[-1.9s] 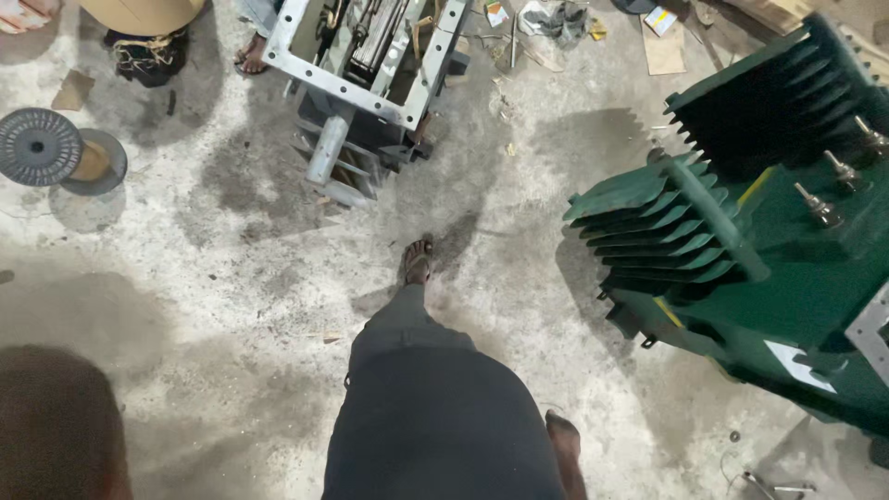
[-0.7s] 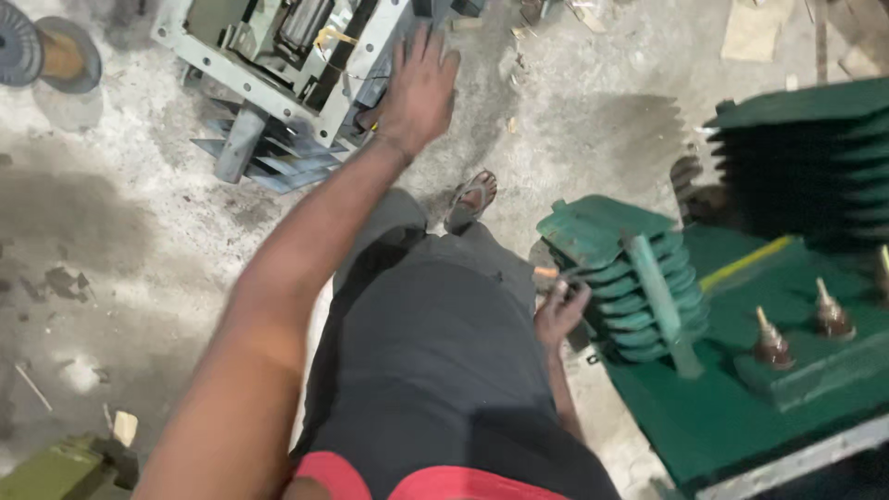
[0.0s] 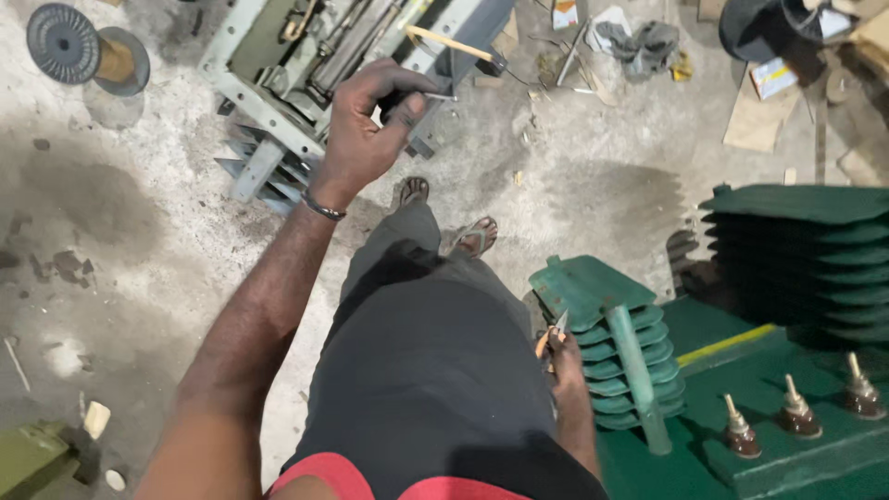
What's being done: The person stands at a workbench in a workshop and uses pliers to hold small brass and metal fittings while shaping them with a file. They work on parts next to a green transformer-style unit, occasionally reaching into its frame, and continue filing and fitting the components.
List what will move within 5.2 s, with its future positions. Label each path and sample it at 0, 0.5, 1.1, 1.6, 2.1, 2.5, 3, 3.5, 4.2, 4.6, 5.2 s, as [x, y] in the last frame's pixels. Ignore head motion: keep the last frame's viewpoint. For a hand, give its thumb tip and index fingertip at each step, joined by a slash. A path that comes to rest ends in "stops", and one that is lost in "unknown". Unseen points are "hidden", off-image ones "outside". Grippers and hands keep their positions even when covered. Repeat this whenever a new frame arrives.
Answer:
orange-handled needle-nose pliers: [551, 335] [555, 289] [495, 98] [517, 114] [525, 111] [526, 123] [521, 97] [530, 95] [527, 81] [535, 90] [528, 73]
curved paper-sleeved lead wire: [356, 85] [337, 68] [359, 53] [374, 54] [387, 59] [391, 56] stops
left hand: [441, 92]/[445, 82] [415, 36]/[424, 28] [458, 40]/[469, 38] [481, 48]/[491, 46] [492, 55]/[498, 55] [492, 59]/[503, 48] [492, 36]/[499, 33] [487, 24]/[500, 23] [492, 28]/[493, 35] [488, 39]/[495, 41] [496, 29]/[496, 34]
right hand: [542, 305]/[539, 307] [555, 271]/[543, 283] [479, 106]/[495, 101] [501, 118]/[501, 160] [533, 118]/[507, 161] [532, 127]/[508, 166] [538, 98]/[516, 142] [524, 106]/[520, 132] [538, 84]/[531, 130] [534, 95]/[540, 142] [555, 66]/[536, 117]

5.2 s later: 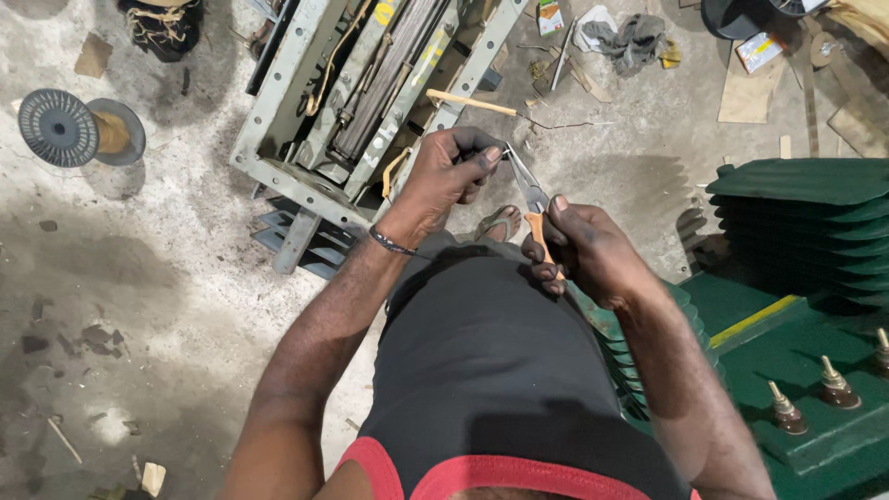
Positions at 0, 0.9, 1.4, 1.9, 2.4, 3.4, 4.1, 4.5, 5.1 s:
orange-handled needle-nose pliers: [536, 203] [528, 202] [534, 198] [535, 195] [541, 198] [484, 182] [578, 233] [666, 236] [691, 254]
curved paper-sleeved lead wire: [400, 158] [398, 163] [394, 170] [402, 165] hidden hidden [381, 121] [423, 140] outside
left hand: [498, 156]/[498, 157] [485, 146]/[501, 138] [479, 149]/[489, 145] [488, 150]/[492, 151] [480, 137]/[489, 124] [425, 130]/[440, 133] [86, 58]/[128, 91] [93, 61]/[53, 68] [653, 154]/[655, 71]
right hand: [559, 195]/[550, 240] [533, 213]/[523, 232] [537, 207]/[539, 234] [540, 210]/[546, 234] [547, 209]/[534, 233] [481, 200]/[501, 224] [564, 246]/[559, 257] [656, 242]/[634, 251] [682, 251]/[679, 262]

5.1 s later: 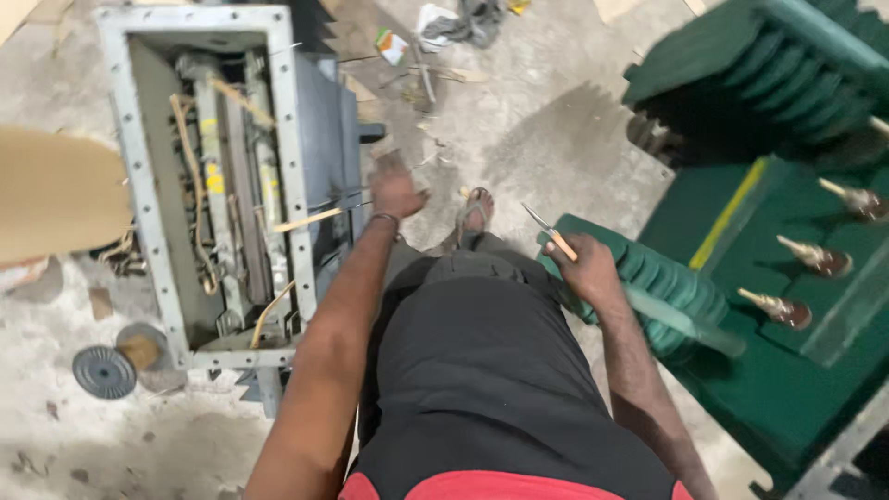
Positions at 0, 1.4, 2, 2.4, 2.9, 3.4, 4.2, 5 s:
orange-handled needle-nose pliers: [553, 233] [385, 189] [383, 179] [378, 170] [345, 155] [339, 157] [339, 153] [328, 150]
straight paper-sleeved lead wire: [324, 215] [243, 223] [251, 222] [242, 218] [257, 226] [249, 224] stops
left hand: [449, 185]/[401, 122] [347, 145]/[359, 137] [345, 135]/[355, 126] [337, 122]/[345, 115] [317, 120]/[331, 115] [303, 131]/[313, 125] [295, 125]/[300, 122] [291, 124]/[294, 123]
right hand: [538, 240]/[552, 243] [375, 200]/[391, 206] [371, 189]/[387, 194] [362, 172]/[377, 199] [340, 149]/[349, 185] [332, 153]/[352, 188] [333, 156]/[355, 186] [324, 147]/[342, 179]

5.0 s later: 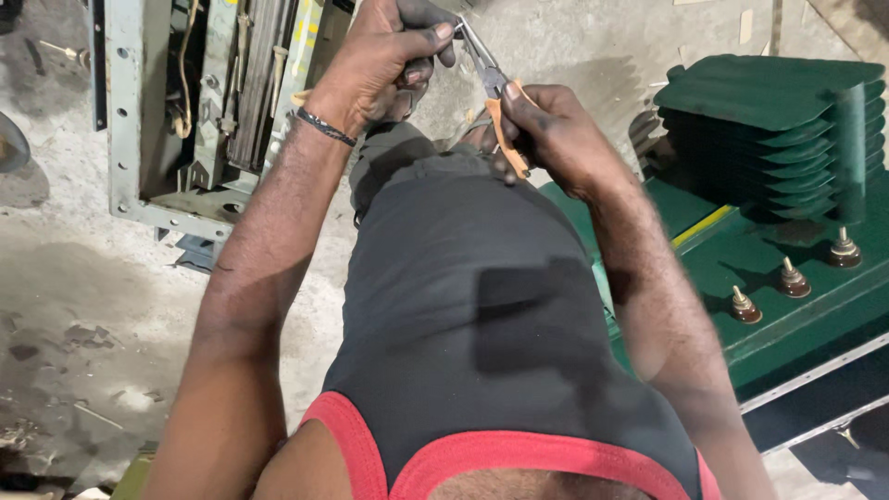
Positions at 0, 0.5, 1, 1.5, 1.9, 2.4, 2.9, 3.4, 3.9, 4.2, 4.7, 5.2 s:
orange-handled needle-nose pliers: [496, 86] [485, 83] [487, 85] [489, 95] [493, 87] [486, 98] [474, 94] [467, 96] [509, 98] [570, 110] [557, 96] [542, 57]
straight paper-sleeved lead wire: [301, 96] hidden hidden hidden hidden hidden hidden hidden hidden hidden [243, 59] [243, 59]
left hand: [456, 24]/[460, 23] [433, 19]/outside [440, 29]/[449, 23] [436, 29]/[446, 19] [452, 27]/[463, 22] [468, 26]/[469, 21] [441, 20]/[461, 3] [443, 30]/[457, 24] [401, 1]/[412, 6] outside [421, 31]/outside outside
right hand: [498, 82]/[490, 123] [480, 92]/[485, 123] [485, 108]/[508, 123] [490, 115]/[496, 136] [491, 102]/[501, 127] [479, 99]/[484, 141] [471, 108]/[471, 133] [463, 99]/[467, 143] [502, 113]/[501, 134] [558, 113]/[547, 132] [532, 96]/[524, 102] [515, 49]/[517, 41]

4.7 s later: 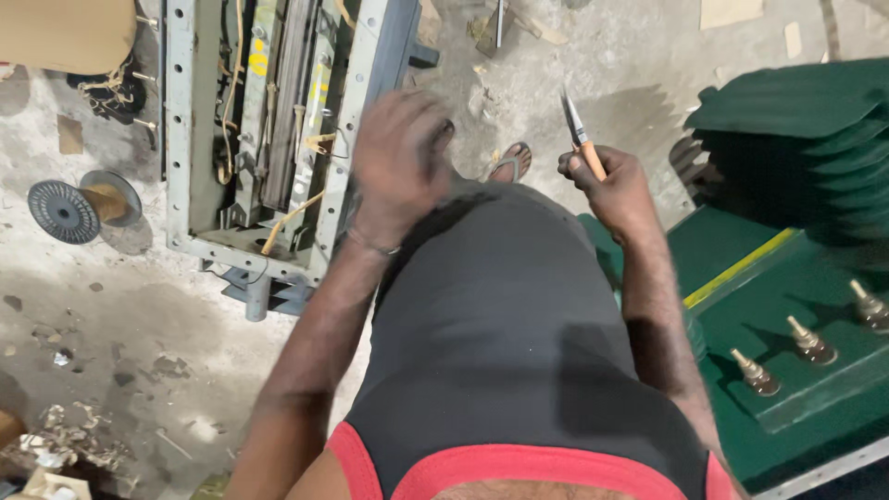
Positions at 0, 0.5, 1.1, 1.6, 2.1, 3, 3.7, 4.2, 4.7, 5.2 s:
orange-handled needle-nose pliers: [582, 140] [558, 109] outside outside outside outside outside outside outside outside
slanted paper-sleeved lead wire: [346, 14] outside outside outside outside outside outside outside outside outside
left hand: [449, 100]/[436, 66] outside outside outside outside outside outside outside outside outside
right hand: [558, 142]/[553, 148] [533, 105]/[535, 99] outside outside/[460, 13] outside/[442, 13] outside/[442, 23] outside/[436, 21] outside/[442, 19] outside/[484, 30] outside/[456, 24]

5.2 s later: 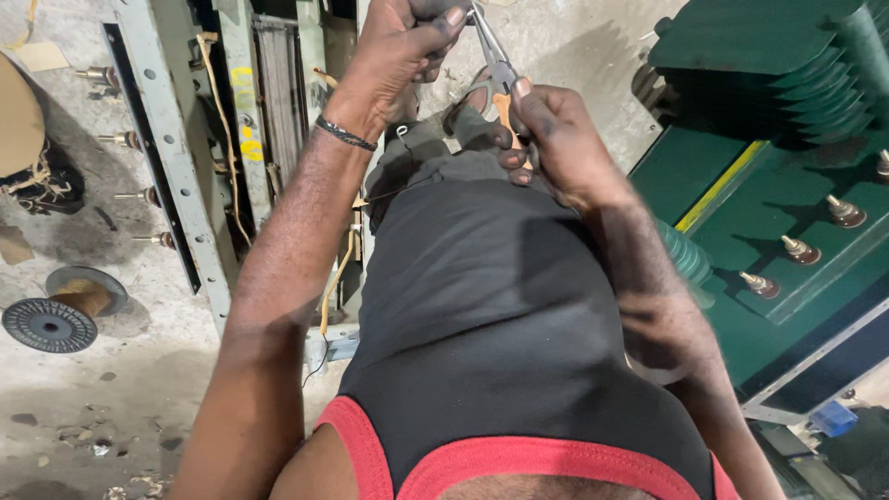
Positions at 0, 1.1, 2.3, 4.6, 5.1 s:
orange-handled needle-nose pliers: [503, 78] [494, 79] [499, 69] [622, 132] [574, 134]
slanted paper-sleeved lead wire: [328, 79] [321, 77] [320, 70] hidden [303, 83]
left hand: outside/[478, 9] [463, 9]/[448, 18] outside outside unknown
right hand: [515, 76]/[508, 120] [514, 62]/[509, 111] [496, 87]/[510, 111] [629, 107]/[603, 134] [556, 145]/[560, 142]

